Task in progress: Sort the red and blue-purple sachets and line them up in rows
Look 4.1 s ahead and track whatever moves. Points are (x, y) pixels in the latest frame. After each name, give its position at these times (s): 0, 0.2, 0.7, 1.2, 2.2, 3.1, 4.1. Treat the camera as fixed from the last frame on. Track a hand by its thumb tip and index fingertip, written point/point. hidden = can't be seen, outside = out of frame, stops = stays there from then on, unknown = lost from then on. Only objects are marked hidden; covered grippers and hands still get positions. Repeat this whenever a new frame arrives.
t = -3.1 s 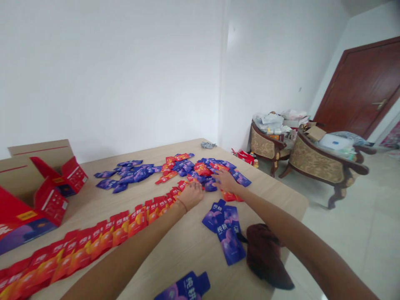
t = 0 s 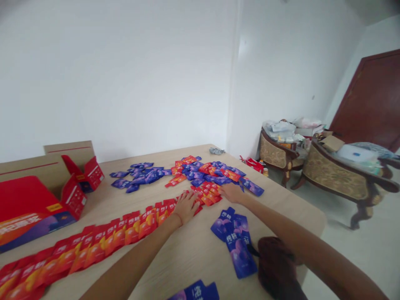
red sachet: (231, 175) (231, 175) (231, 175) (231, 175) (223, 169) (217, 181) (217, 189)
left hand: (199, 202)/(199, 193) (190, 211)/(190, 199) (194, 220)/(194, 204) (190, 219)/(192, 204) stops
right hand: (220, 189)/(223, 193) (222, 187)/(221, 191) (226, 184)/(221, 179) (217, 182)/(213, 175) (224, 173)/(225, 167) (218, 182)/(215, 180) (221, 191)/(215, 183)

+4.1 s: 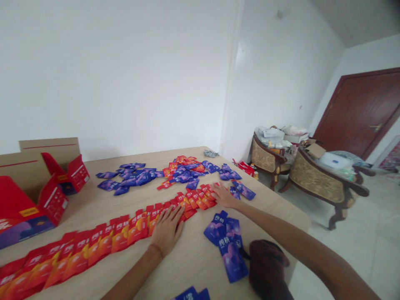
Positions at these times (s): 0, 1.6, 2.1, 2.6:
red sachet: (211, 193) (220, 195) (220, 195) hidden
red sachet: hidden (236, 184) (233, 194) (232, 193)
left hand: (182, 222)/(185, 208) (183, 221)/(184, 208) (182, 223)/(185, 209) (186, 293)/(195, 265)
right hand: (214, 194)/(209, 187) (242, 191)/(241, 185) (234, 195)/(237, 195) unknown

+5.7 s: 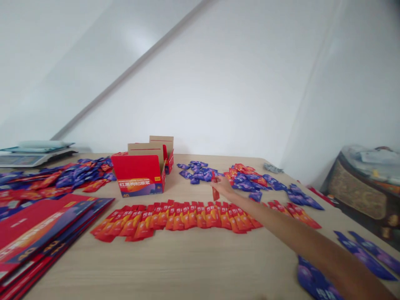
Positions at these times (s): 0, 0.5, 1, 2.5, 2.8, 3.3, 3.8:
red sachet: (216, 191) (146, 267) (68, 281) (67, 268) (63, 272) stops
right hand: (211, 184)/(211, 182) (131, 256)/(147, 238) (67, 262)/(84, 255) (108, 242)/(133, 217) (88, 252)/(109, 225) (85, 242)/(105, 219) (98, 239)/(116, 217)

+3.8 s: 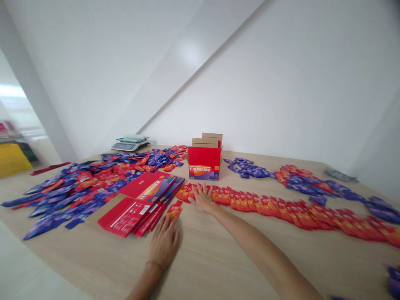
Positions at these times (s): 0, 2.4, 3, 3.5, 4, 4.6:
red sachet: hidden (241, 197) (221, 206) (204, 214) (194, 225) (196, 224)
red sachet: hidden hidden (188, 242) (185, 225) (184, 221) (183, 218)
right hand: (188, 197)/(193, 187) (251, 195)/(244, 194) unknown

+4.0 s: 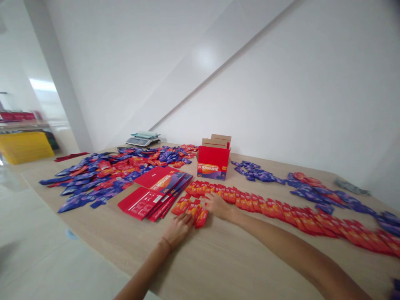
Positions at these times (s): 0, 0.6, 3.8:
right hand: (206, 208)/(203, 210) (211, 207)/(206, 203) (330, 191)/(334, 187)

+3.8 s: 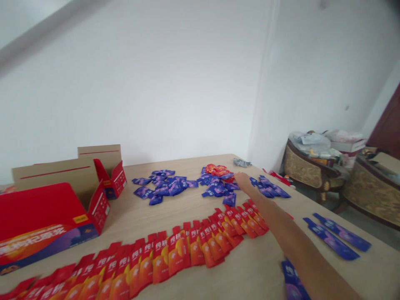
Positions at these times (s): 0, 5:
right hand: (232, 183)/(234, 177) (234, 178)/(235, 164)

